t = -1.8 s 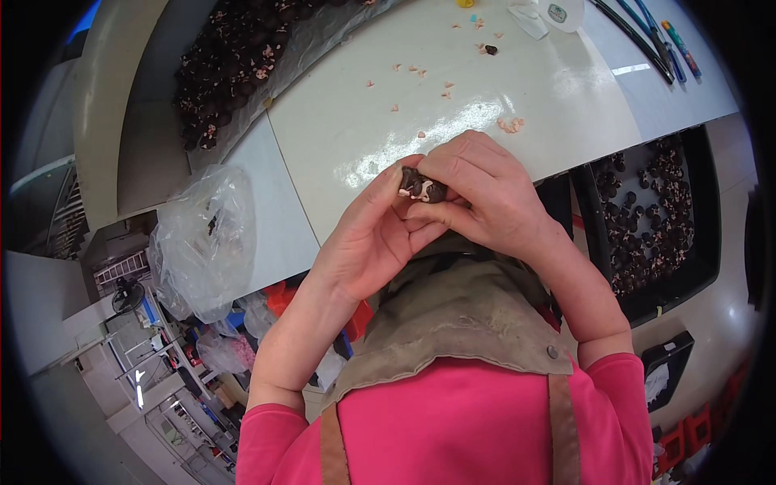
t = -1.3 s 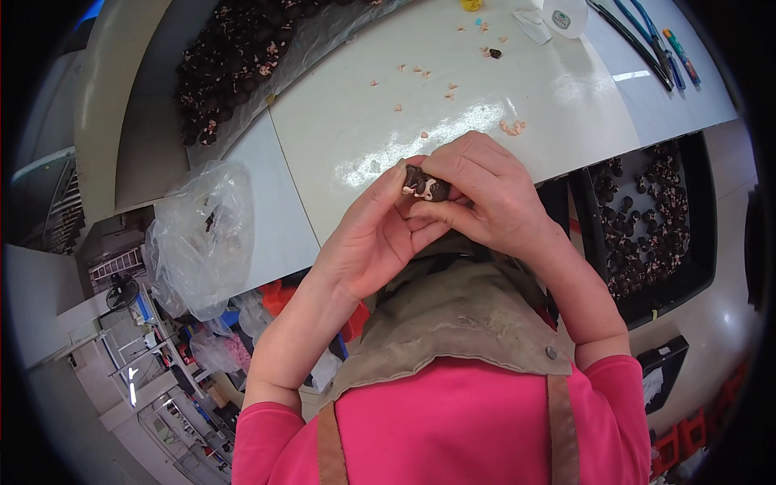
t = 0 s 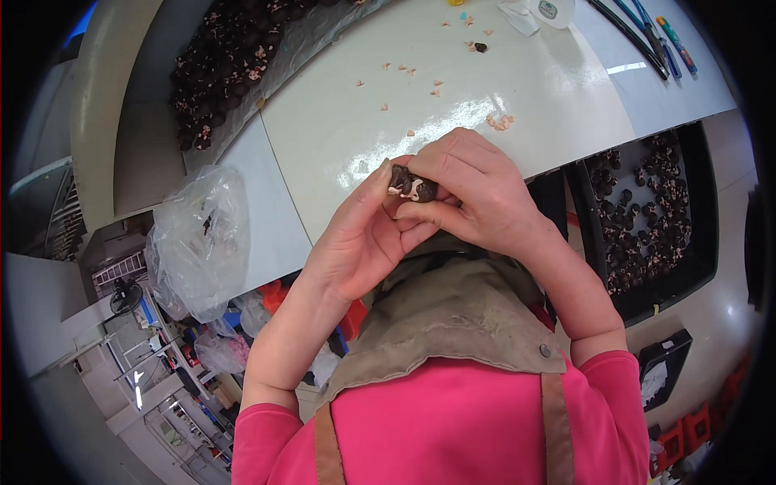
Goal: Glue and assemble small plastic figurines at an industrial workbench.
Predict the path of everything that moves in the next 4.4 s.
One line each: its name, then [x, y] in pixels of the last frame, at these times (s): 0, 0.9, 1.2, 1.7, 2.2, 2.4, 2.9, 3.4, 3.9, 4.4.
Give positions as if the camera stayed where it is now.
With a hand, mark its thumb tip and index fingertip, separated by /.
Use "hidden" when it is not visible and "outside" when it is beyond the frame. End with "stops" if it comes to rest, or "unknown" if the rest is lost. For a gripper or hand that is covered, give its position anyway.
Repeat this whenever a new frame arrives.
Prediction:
small brown monkey figurine: [412, 186] [407, 185] [411, 185] [410, 184] [411, 184] [412, 185] [409, 184] [412, 186] [412, 183] [400, 197]
left hand: [375, 165]/[419, 159] [370, 163]/[416, 163] [371, 161]/[422, 165] [369, 162]/[419, 166] [376, 163]/[420, 167] [375, 163]/[420, 167] [374, 161]/[418, 167] [377, 161]/[420, 166] [377, 161]/[419, 162] [371, 192]/[393, 152]

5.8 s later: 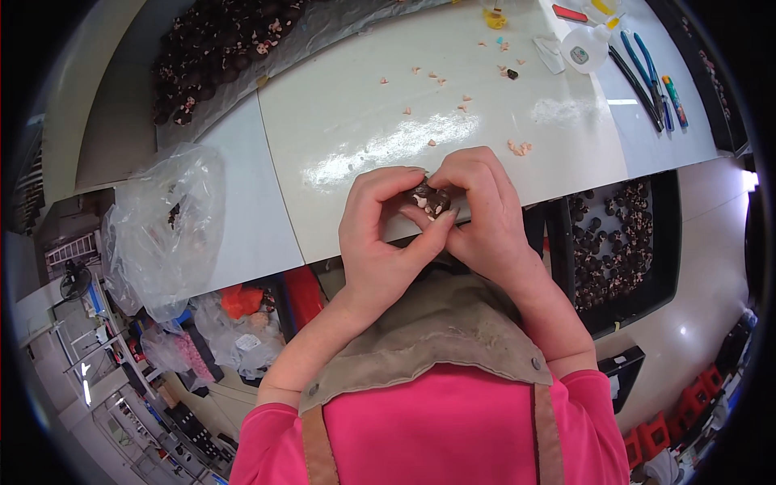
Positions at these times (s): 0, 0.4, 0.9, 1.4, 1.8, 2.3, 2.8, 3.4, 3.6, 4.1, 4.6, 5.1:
small brown monkey figurine: [432, 200] [435, 197] [435, 195] [436, 188] [421, 203] [425, 212] [428, 222] [429, 225] stops
white glue bottle with yellow nozzle: [584, 48] [584, 48] [584, 48] [584, 48] [584, 48] [586, 46] [628, 187] [550, 236] [544, 239] [535, 240] stops
left hand: [439, 219]/[413, 175] [443, 214]/[420, 174] [444, 210]/[422, 171] [447, 204]/[426, 169] [430, 215]/[413, 182] [434, 232]/[419, 185] [438, 245]/[422, 197] [437, 249]/[424, 199] [439, 252]/[427, 202] stops
right hand: [421, 206]/[441, 180] [419, 201]/[441, 179] [417, 203]/[440, 174] [416, 198]/[441, 173] [474, 204]/[486, 171] [574, 45]/[589, 30] [596, 198]/[620, 152] [530, 279]/[561, 214] [522, 280]/[553, 217] [515, 279]/[545, 220] [508, 279]/[539, 222] [510, 279]/[543, 226]

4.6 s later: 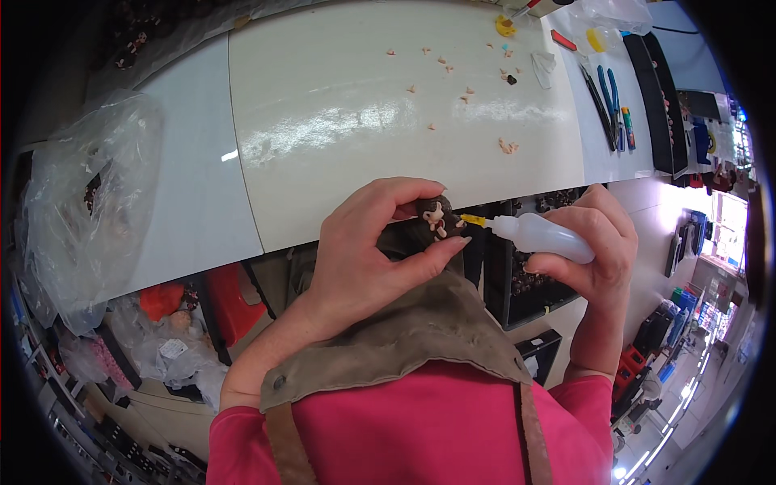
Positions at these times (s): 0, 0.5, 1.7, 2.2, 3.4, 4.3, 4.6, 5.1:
white glue bottle with yellow nozzle: [544, 236] [548, 238] [547, 242] [546, 245] [544, 255] [545, 257] [542, 254] [546, 249]
right hand: [522, 270]/[555, 220] [524, 271]/[559, 224] [526, 272]/[564, 228] [526, 274]/[563, 232] [524, 288]/[565, 240] [526, 289]/[566, 242] [526, 287]/[564, 241] [531, 273]/[571, 242]

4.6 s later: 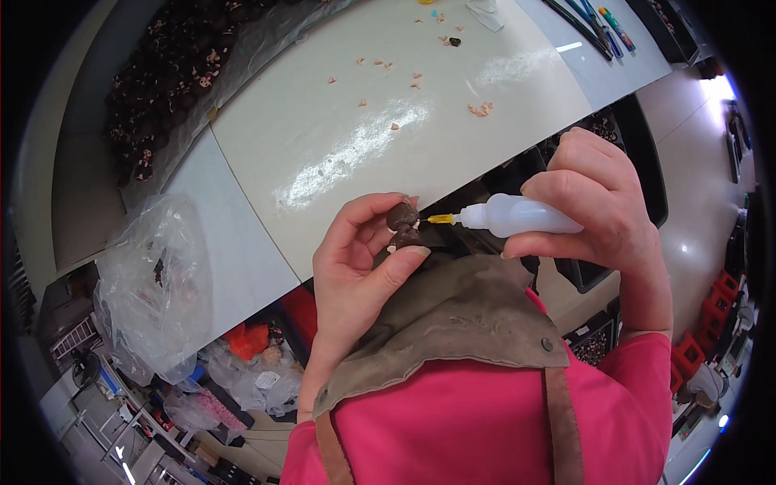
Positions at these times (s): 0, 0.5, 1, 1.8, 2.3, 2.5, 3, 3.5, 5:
small brown monkey figurine: [404, 227] [407, 222] [372, 197] [427, 176] [436, 175] [439, 176] [441, 172] [440, 175] [433, 186]
white glue bottle with yellow nozzle: [518, 217] [523, 210] [558, 93] [549, 27] stops
left hand: [415, 248]/[393, 194] [411, 238]/[402, 192] [372, 206]/[365, 169] [400, 147]/[403, 125] [413, 147]/[416, 133] [415, 148]/[421, 144] [420, 139]/[427, 145] [416, 156]/[417, 148] [407, 169]/[407, 165]
right hand: [515, 257]/[538, 195] [520, 239]/[554, 191] [556, 122]/[554, 97] [426, 200]/[440, 152] [430, 198]/[453, 157] [433, 206]/[457, 161] [432, 203]/[458, 155] [434, 193]/[463, 153] [437, 208]/[458, 165]

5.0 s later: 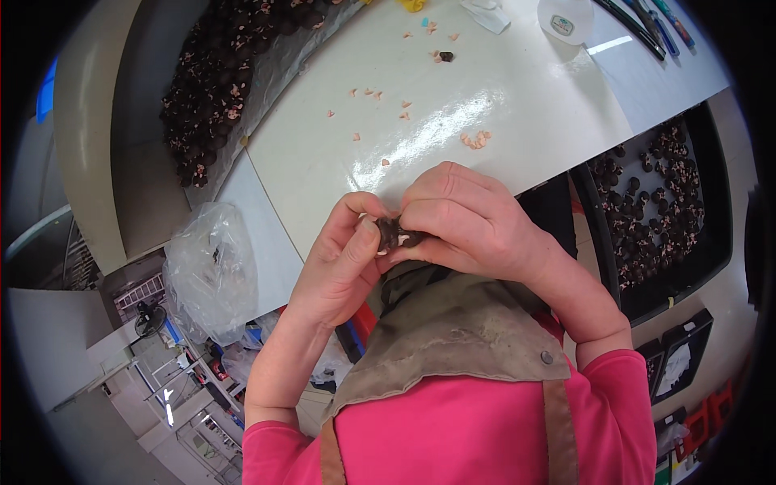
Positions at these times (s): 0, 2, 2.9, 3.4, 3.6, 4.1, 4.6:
left hand: [366, 221]/[381, 208] [365, 211]/[384, 207] [370, 213]/[383, 207] [364, 203]/[386, 206] stops

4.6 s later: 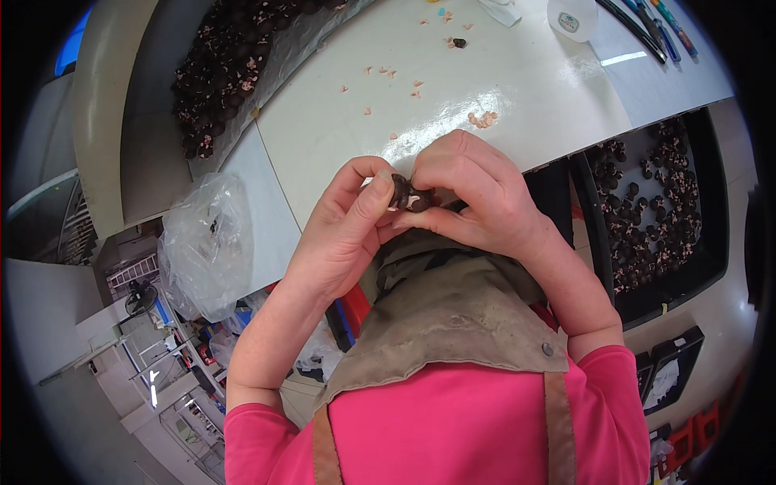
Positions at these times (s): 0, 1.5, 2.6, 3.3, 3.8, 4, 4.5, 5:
small brown monkey figurine: [411, 195] [412, 192] outside [325, 252] [357, 197] [352, 168] [377, 153] [385, 149]
left hand: [373, 166]/[392, 173] [376, 163]/[396, 169] outside [292, 267]/[304, 214] [355, 239]/[328, 180] [365, 235]/[325, 165] [316, 232]/[319, 160] [299, 213]/[326, 167]
right hand: [409, 219]/[429, 184] [409, 217]/[428, 181] [280, 477]/outside [350, 257]/[328, 238] [369, 205]/[350, 185] [369, 180]/[353, 147] [365, 168]/[357, 147] [398, 129]/[376, 126]

